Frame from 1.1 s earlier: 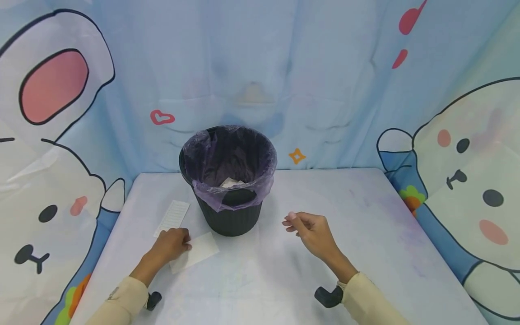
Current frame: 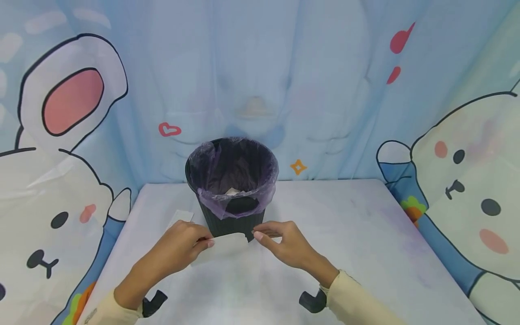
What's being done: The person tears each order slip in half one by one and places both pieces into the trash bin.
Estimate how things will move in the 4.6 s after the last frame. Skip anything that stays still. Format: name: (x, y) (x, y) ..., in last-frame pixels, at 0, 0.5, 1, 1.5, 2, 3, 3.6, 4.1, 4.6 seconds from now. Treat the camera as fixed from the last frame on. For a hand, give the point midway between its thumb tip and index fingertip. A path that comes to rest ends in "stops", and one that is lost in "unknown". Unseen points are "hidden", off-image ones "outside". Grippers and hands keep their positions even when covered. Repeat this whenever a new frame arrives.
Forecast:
plain white order slip: (221, 247) (226, 256) (227, 253) (231, 255) (232, 257) (235, 252) (237, 251) stops
left hand: (229, 242) (241, 246) (242, 242) (245, 240) stops
right hand: (268, 231) (246, 242) (245, 241) (247, 240) (249, 237) (251, 235) (252, 232) stops

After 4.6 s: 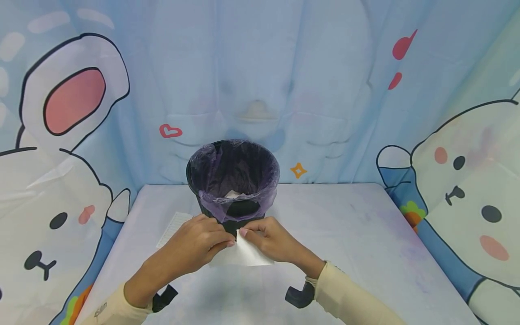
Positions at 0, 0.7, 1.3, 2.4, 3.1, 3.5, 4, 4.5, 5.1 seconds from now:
plain white order slip: (241, 253) (245, 251) (246, 249) (250, 246) (250, 245) (251, 245) (251, 243) (255, 241) (267, 238)
right hand: (255, 234) (257, 232) (258, 230) (263, 227) (265, 226) (265, 225) (266, 224) (269, 222) (274, 220)

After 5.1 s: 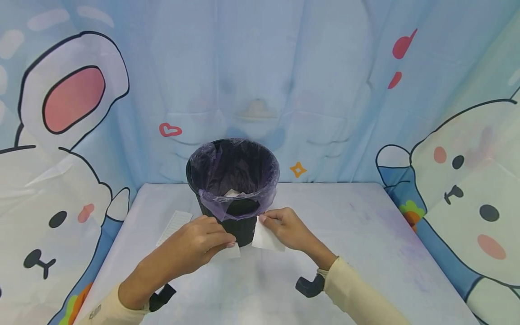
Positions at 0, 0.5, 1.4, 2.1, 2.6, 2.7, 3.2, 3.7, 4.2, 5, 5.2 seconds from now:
plain white order slip: (266, 237) (274, 232) (259, 171) (254, 164) hidden hidden hidden hidden hidden hidden hidden
left hand: (248, 244) (241, 227) (224, 172) (228, 170) (231, 173) (231, 173) (208, 178) (190, 205) (183, 226) stops
right hand: (273, 219) (282, 214) (275, 158) (269, 154) (270, 156) (273, 156) (292, 163) (313, 188) (315, 203) stops

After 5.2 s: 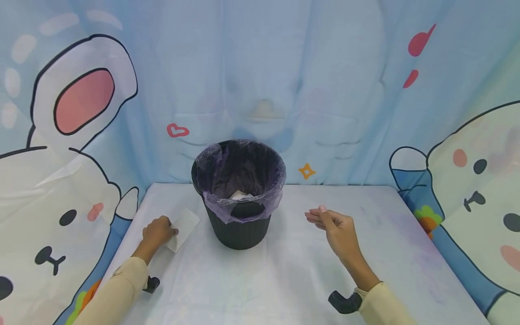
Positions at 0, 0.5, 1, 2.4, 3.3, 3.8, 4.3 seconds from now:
lined white order slip: (181, 229) (178, 227) (175, 252) (211, 284) (217, 285) (215, 283) (217, 279)
left hand: (190, 228) (189, 220) (201, 234) (246, 252) (251, 250) (251, 246) (251, 242)
right hand: (326, 207) (320, 207) (309, 207) (252, 248) (254, 248) (256, 245) (257, 241)

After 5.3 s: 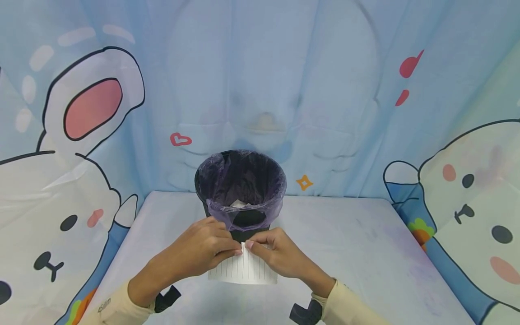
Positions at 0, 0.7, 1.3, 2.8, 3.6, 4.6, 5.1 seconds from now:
lined white order slip: (243, 266) (245, 264) (246, 263) (252, 260) (253, 258) (257, 253) (259, 252)
right hand: (260, 246) (262, 244) (263, 242) (266, 239) (267, 237) (271, 235) (273, 234)

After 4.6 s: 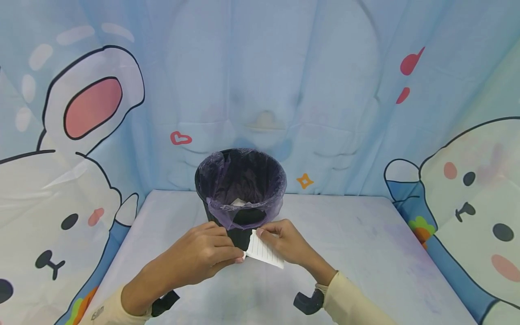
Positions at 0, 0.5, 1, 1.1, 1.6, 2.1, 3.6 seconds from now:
lined white order slip: (257, 251) (259, 250) (269, 252) (271, 251) (271, 240) (268, 208) (260, 182)
left hand: (256, 257) (257, 257) (258, 253) (257, 252) (249, 225) (238, 198) (233, 175)
right hand: (271, 234) (274, 233) (278, 233) (279, 232) (282, 224) (284, 193) (281, 166)

